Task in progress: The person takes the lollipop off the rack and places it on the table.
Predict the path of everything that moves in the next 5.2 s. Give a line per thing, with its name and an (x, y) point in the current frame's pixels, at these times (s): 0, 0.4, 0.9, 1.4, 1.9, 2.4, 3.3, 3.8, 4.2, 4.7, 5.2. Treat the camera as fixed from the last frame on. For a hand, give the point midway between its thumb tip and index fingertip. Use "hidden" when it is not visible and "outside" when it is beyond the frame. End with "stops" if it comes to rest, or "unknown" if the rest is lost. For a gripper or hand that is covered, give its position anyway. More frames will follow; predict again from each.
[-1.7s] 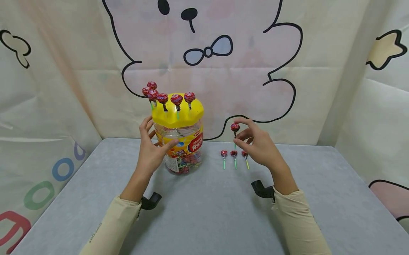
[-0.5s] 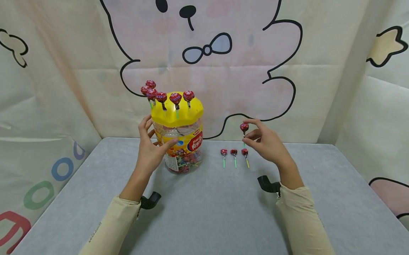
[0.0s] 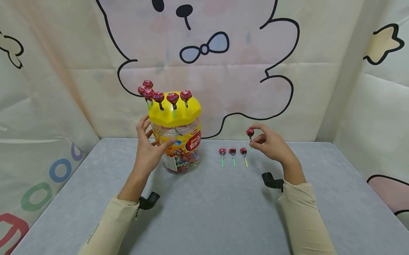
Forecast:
red lollipop with green stick: (250, 137) (254, 141) (254, 148) (255, 151) (254, 153) stops
red lollipop with green stick: (173, 103) (173, 103) (173, 103) (173, 103) (173, 103) (173, 103) (173, 103) (173, 103) (175, 103) (181, 102) (182, 101)
dark red lollipop with yellow stick: (159, 101) (159, 101) (159, 101) (159, 101) (159, 101) (159, 101) (159, 101) (159, 101) (160, 101) (166, 101) (168, 102)
right hand: (254, 136) (257, 141) (258, 148) (259, 151) (258, 153) (257, 155) (250, 137) (202, 132) (198, 130) stops

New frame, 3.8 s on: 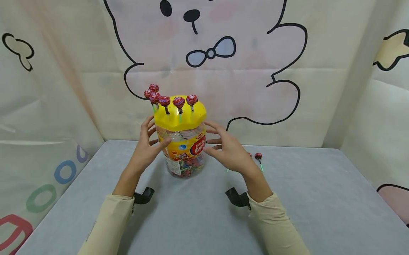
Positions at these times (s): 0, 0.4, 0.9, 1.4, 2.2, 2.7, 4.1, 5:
red lollipop with yellow stick: (192, 103) (192, 103) (198, 101) (199, 101) (200, 98) (200, 98) (201, 98) (230, 105)
red lollipop with green stick: (180, 107) (180, 106) (187, 105) (187, 105) (192, 105) stops
dark red lollipop with yellow stick: (166, 105) (166, 105) (172, 105) (173, 105) (178, 105) stops
right hand: (208, 136) (204, 134) (206, 131) (206, 132) (205, 132) (205, 134) (203, 98) (232, 105)

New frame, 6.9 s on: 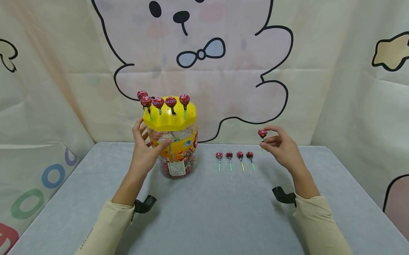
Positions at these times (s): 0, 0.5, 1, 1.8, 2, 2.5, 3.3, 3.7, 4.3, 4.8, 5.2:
red lollipop with yellow stick: (263, 137) (264, 143) (263, 148) (265, 157) stops
right hand: (265, 136) (267, 141) (266, 147) (267, 157) (267, 157) (266, 159) (265, 158) (266, 150) (198, 134) (193, 135) (193, 135)

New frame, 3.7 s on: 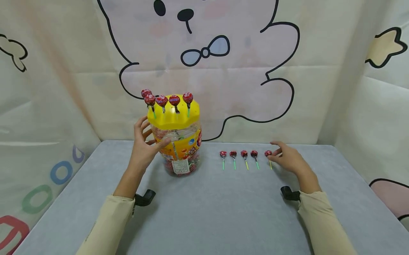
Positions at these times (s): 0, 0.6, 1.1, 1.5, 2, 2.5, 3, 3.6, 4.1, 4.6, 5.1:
red lollipop with green stick: (188, 103) (188, 103) (188, 102) (188, 102) (193, 99) (192, 99) (194, 97) (194, 96) (195, 94) (195, 94) (203, 87)
dark red lollipop with yellow stick: (175, 104) (175, 104) (175, 104) (176, 103) (182, 102) (182, 102) (187, 100) (188, 100) stops
right hand: (270, 150) (201, 133) (196, 134) (197, 133) (198, 132) (197, 132) (198, 131) (199, 133) (203, 112) (196, 93) (205, 84)

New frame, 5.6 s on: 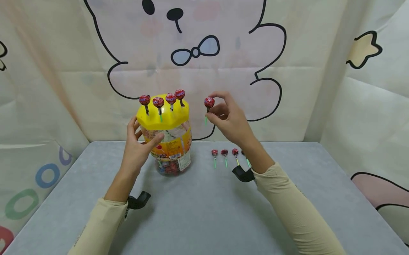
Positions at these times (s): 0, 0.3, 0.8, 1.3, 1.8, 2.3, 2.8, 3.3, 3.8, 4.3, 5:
red lollipop with green stick: (209, 107) (214, 123) (222, 148) (218, 157) (220, 161) (219, 166) (219, 172) stops
right hand: (210, 105) (216, 121) (224, 146) (221, 156) (223, 161) (222, 165) (222, 172) (219, 173) (222, 171) (196, 141) (189, 133)

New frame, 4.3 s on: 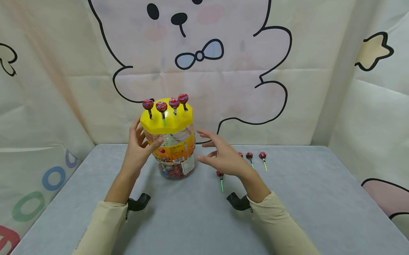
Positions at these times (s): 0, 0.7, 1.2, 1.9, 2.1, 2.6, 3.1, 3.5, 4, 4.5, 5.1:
dark red lollipop with yellow stick: (184, 102) (186, 101) (186, 101) (186, 98) (187, 99) (188, 98) (188, 95) (196, 96) (221, 126) (231, 158) (234, 172)
right hand: (199, 145) (192, 137) (191, 138) (189, 101) (188, 101) (187, 99) (188, 96) (196, 97) (220, 127) (231, 159) (234, 172)

